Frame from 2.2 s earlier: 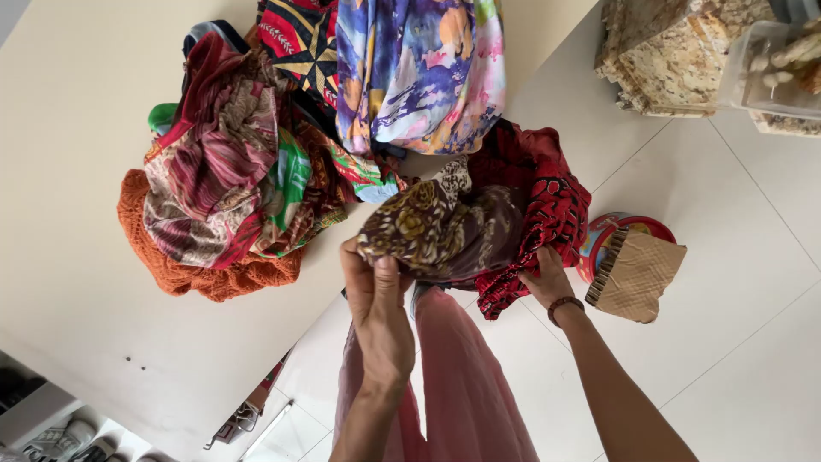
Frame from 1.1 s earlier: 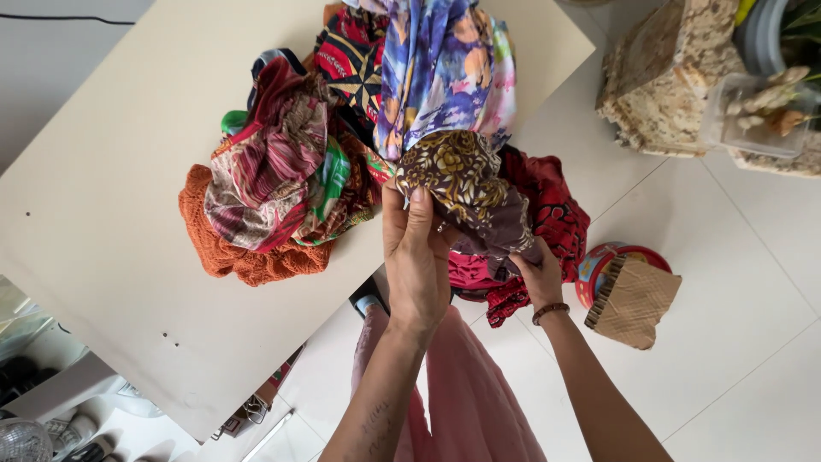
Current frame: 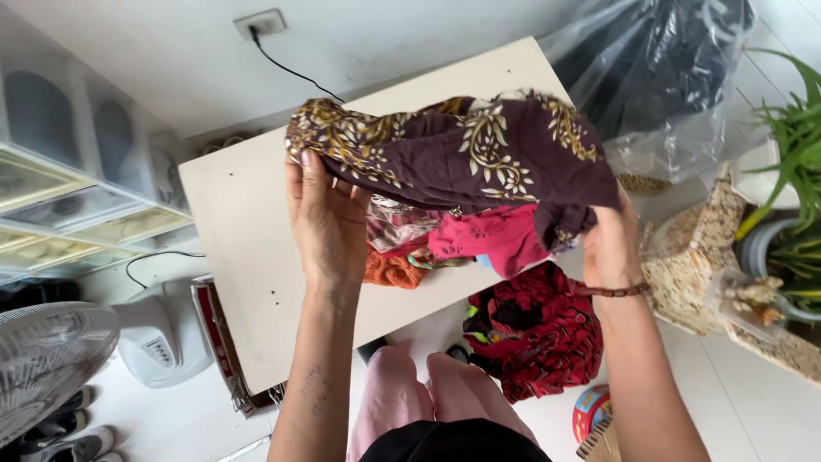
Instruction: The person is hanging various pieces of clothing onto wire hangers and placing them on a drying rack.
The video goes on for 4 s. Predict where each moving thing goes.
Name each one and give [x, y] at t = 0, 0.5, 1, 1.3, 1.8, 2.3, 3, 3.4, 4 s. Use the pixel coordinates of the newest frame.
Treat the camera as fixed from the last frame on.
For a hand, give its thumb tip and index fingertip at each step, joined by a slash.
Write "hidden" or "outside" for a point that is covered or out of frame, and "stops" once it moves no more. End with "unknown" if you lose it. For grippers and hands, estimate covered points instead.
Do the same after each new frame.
brown floral shorts: [455, 154] [355, 195] stops
pink leaf-print shorts: [494, 237] [439, 204] stops
left hand: [305, 154]/[315, 136] [243, 244]/[228, 230] [273, 314]/[274, 300] [247, 336]/[245, 322] [198, 392]/[195, 380] [173, 405]/[171, 397] [192, 339]/[197, 332] [246, 330]/[248, 329] [209, 331]/[212, 326]
right hand: [592, 184]/[585, 163] [465, 207]/[464, 186] [386, 291]/[379, 282] [353, 297]/[344, 292] [256, 325]/[248, 322] [194, 317]/[187, 290] [169, 298]/[172, 275] [164, 293]/[167, 272] [167, 291]/[164, 270]

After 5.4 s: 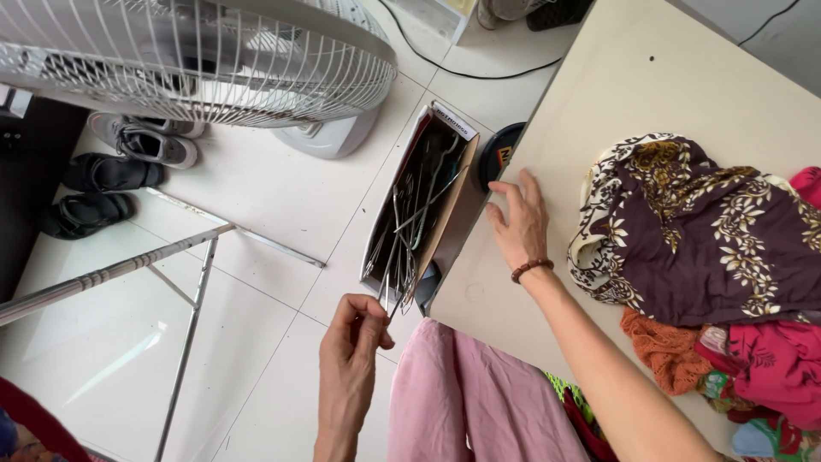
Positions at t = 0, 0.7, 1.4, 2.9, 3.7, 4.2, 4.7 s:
silver wire hanger: [404, 257] [426, 296] [522, 381] outside [817, 427] [740, 389] [816, 408]
silver wire hanger: [410, 231] [372, 293] [398, 310] [419, 278] [539, 249] [514, 240] [598, 235]
left hand: [378, 310]/[384, 319] [350, 334]/[344, 315] [379, 317]/[372, 292] [416, 274]/[416, 269] [500, 287]/[491, 294] [476, 283]/[476, 296] [553, 291]/[542, 283]
right hand: [490, 205]/[496, 185] [459, 293]/[441, 266] [600, 408]/[529, 341] outside/[701, 418] outside outside/[746, 422] outside/[818, 441]

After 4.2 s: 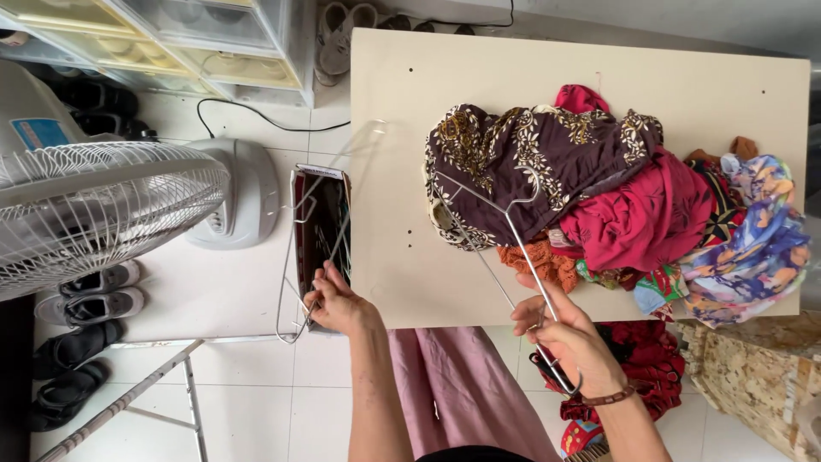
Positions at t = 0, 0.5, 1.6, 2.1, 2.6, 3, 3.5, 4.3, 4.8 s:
brown floral shorts: [526, 167] [526, 167] [526, 167] [510, 156] [536, 162] [552, 173] [563, 192] [553, 133] [554, 126]
silver wire hanger: [507, 259] [577, 246] outside outside outside outside outside outside outside
silver wire hanger: [323, 231] [406, 196] [488, 286] stops
left hand: [315, 277]/[321, 288] [395, 256]/[386, 254] [547, 243]/[531, 242] [552, 228]/[536, 212] [580, 149]/[562, 150] [688, 171]/[727, 80] outside unknown
right hand: [543, 330]/[525, 281] [599, 318]/[592, 270] [806, 258]/outside outside outside outside outside [745, 199]/[729, 168] outside

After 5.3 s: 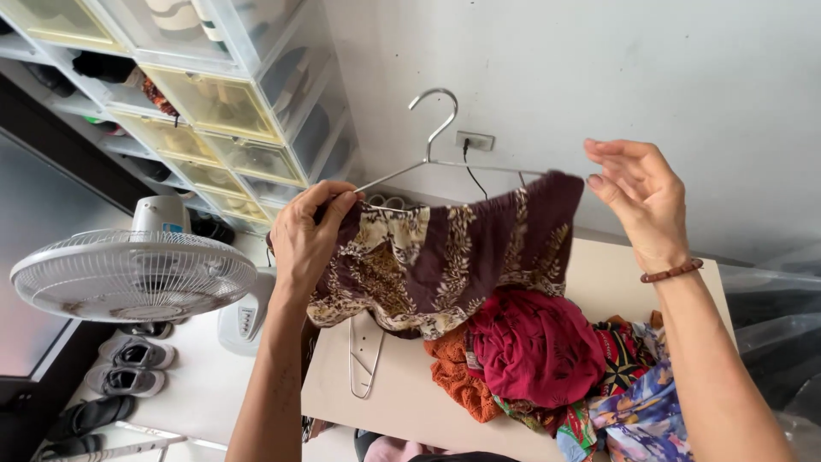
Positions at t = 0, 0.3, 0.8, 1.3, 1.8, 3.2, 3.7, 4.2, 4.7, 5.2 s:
brown floral shorts: [436, 263] [427, 249] [392, 242] [390, 299] [345, 362] outside outside outside outside hidden
silver wire hanger: [436, 180] [406, 154] [379, 145] [377, 223] [299, 306] outside hidden outside hidden hidden
left hand: [351, 194]/[351, 190] [320, 181]/[322, 176] [289, 178]/[284, 167] [290, 259]/[284, 244] [203, 364]/[202, 344] outside unknown
right hand: [588, 181]/[598, 150] [563, 142]/[564, 117] [513, 118]/[523, 115] [476, 178]/[468, 161] [365, 264]/[356, 243] outside outside outside unknown

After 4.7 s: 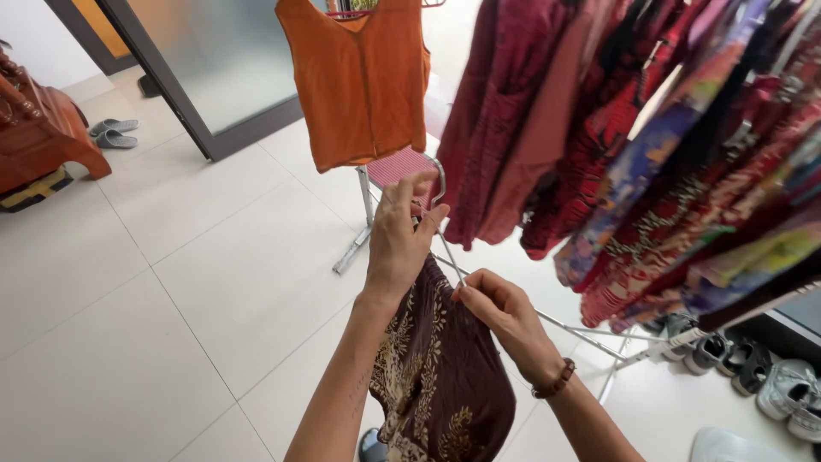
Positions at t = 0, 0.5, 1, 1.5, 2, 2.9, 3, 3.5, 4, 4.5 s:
brown floral shorts: [443, 372] [379, 260] [409, 173] [447, 70] [461, 33] [476, 31] [476, 31] [476, 31] [476, 31] hidden
silver wire hanger: [446, 250] [432, 128] [461, 35] outside outside outside outside hidden hidden hidden
left hand: [451, 207]/[433, 175] [407, 181]/[413, 171] [440, 65]/[455, 70] outside outside outside [479, 23]/[493, 10] [447, 162]/[457, 161] [487, 280]/[503, 288] outside
right hand: [468, 289]/[458, 298] [436, 187]/[427, 195] [456, 89]/[445, 96] outside/[490, 1] outside outside [512, 8]/outside [460, 199]/[482, 185] [486, 330]/[500, 324] outside

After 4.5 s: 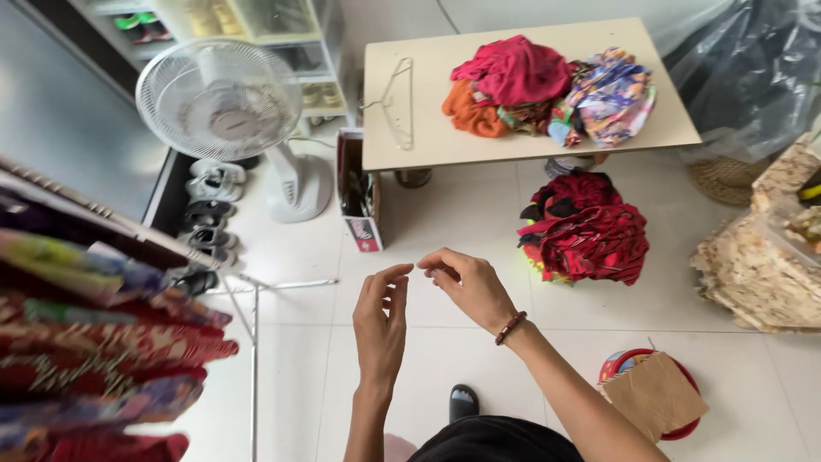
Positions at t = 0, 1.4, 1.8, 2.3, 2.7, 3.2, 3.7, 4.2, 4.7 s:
pink leaf-print shorts: [516, 71] [516, 71] [519, 62] [518, 54] [465, 43] [459, 51] [458, 28] [465, 41] [475, 38]
left hand: [404, 281]/[408, 267] [442, 45]/[448, 41] [446, 21]/[451, 21] [467, 37]/[466, 35] [455, 42]/[455, 42] [424, 14]/[440, 18] outside/[437, 15] [446, 6]/[438, 15] outside
right hand: [435, 272]/[425, 263] [495, 55]/[491, 46] [504, 66]/[507, 49] [512, 43]/[513, 40] outside [471, 19]/[470, 28] outside outside/[488, 9] [514, 2]/[518, 10]

